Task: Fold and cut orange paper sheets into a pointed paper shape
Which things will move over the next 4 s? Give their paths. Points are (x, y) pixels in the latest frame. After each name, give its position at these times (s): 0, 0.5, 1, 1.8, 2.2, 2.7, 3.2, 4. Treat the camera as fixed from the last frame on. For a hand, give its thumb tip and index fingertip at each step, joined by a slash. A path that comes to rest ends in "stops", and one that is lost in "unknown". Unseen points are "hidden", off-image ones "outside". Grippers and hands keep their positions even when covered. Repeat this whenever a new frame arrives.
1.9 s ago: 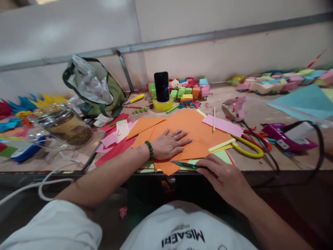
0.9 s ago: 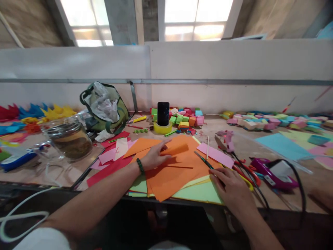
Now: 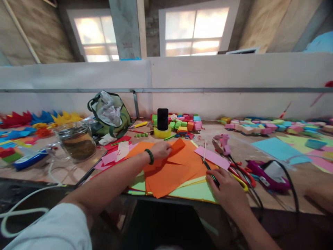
orange paper square: (172, 150) (166, 132) (172, 138) (175, 139) (171, 136) (175, 144) (191, 129) (183, 145)
left hand: (172, 151)/(170, 155) (167, 141)/(168, 137) (168, 144)/(172, 146) (171, 147)/(170, 148) (169, 146)/(168, 148) (170, 156)/(170, 155) (167, 149)/(166, 152) (171, 141)/(168, 135)
right hand: (209, 176)/(208, 173) (177, 126)/(178, 126) (177, 135)/(182, 130) (181, 142)/(183, 138) (201, 126)/(203, 122) (191, 156)/(188, 140) (198, 140)/(195, 131) (184, 143)/(188, 132)

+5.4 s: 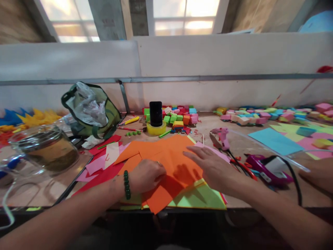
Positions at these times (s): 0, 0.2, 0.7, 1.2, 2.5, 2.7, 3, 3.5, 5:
left hand: (161, 175)/(163, 180) (164, 169)/(161, 175) (162, 167)/(155, 168) (169, 164)/(165, 150) (177, 153)/(172, 161) (177, 152)/(172, 162) (177, 152)/(175, 157) (175, 150)/(170, 158) (175, 148)/(171, 156)
right hand: (205, 171)/(183, 157) (190, 176)/(182, 172) (175, 161)/(180, 156) (175, 160)/(189, 159) (181, 162)/(179, 157) (181, 162)/(178, 156) (181, 164)/(178, 156) (181, 163)/(177, 156) (190, 143)/(186, 142)

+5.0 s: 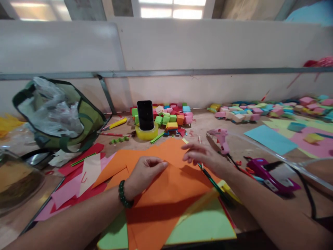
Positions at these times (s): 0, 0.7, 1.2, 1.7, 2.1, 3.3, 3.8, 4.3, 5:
orange paper square: (172, 181) (179, 181) (181, 167) (181, 163) (179, 163) (174, 172) (170, 172) (174, 176) (173, 172)
left hand: (170, 164)/(166, 172) (173, 186)/(169, 172) (164, 173)/(158, 174) (159, 163)/(154, 166) (155, 163)/(151, 167) (158, 184)/(166, 190) (159, 186)/(166, 190) (157, 186)/(164, 191) (140, 181)/(149, 180)
right hand: (188, 155)/(183, 151) (175, 170)/(174, 156) (182, 157)/(183, 145) (186, 152)/(188, 141) (183, 155)/(185, 143) (179, 164)/(175, 152) (180, 188)/(180, 192) (204, 201)/(199, 206) (213, 204)/(198, 202)

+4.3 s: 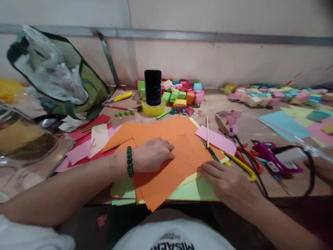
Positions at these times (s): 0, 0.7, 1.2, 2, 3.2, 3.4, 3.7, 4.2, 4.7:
orange paper square: (180, 149) (179, 147) (178, 145) (180, 146) (169, 172) (169, 170) (170, 166) (166, 161) (170, 168)
left hand: (162, 156)/(169, 161) (147, 151)/(154, 151) (157, 153)/(159, 154) (166, 145)/(165, 139) (146, 183)/(160, 177) (147, 184)/(163, 179) (152, 170)/(143, 181) (152, 165)/(144, 173) (154, 164)/(146, 144)
right hand: (207, 172)/(200, 176) (215, 175)/(200, 173) (208, 172)/(198, 171) (221, 181)/(201, 175) (203, 187)/(189, 186) (204, 186)/(185, 182) (190, 167)/(193, 171) (180, 165)/(181, 147) (184, 164)/(190, 162)

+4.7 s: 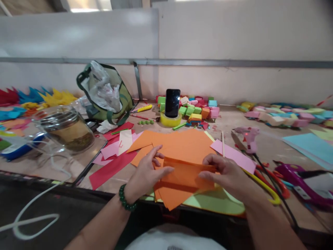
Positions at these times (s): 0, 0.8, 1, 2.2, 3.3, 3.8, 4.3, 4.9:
left hand: (173, 167)/(165, 150) (174, 166)/(170, 172) (176, 166)/(170, 172) (170, 163)/(166, 172) (167, 180)/(175, 183) (166, 182)/(172, 191) (169, 188)/(174, 191) (168, 206)/(166, 188)
right hand: (200, 171)/(206, 170) (212, 167)/(215, 164) (215, 168)/(216, 166) (215, 165)/(216, 166) (197, 174)/(187, 174) (183, 188)/(178, 194) (212, 195)/(196, 198) (221, 196)/(206, 199)

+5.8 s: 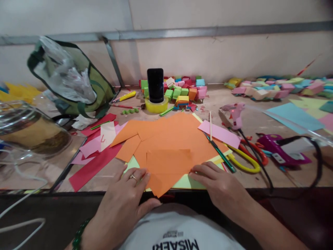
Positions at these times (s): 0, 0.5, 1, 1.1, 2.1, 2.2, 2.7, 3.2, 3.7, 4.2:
orange paper square: (169, 162) (170, 162) (169, 152) (170, 155) (172, 153) (173, 152) (173, 152) (174, 152) (170, 151) (172, 163)
left hand: (159, 198)/(151, 177) (150, 167)/(145, 155) (155, 163)/(147, 135) (151, 167)/(159, 160) (152, 155)/(149, 162) (153, 154)/(149, 158) (167, 173)/(167, 167) (158, 164)/(154, 151) (163, 171)/(168, 168) (150, 182)/(166, 175)
right hand: (205, 177)/(189, 177) (196, 161)/(192, 149) (202, 157)/(194, 157) (204, 160)/(197, 162) (194, 155)/(194, 142) (194, 155)/(192, 144) (193, 166)/(182, 166) (221, 169)/(204, 167) (206, 164)/(223, 142) (203, 172)/(186, 166)

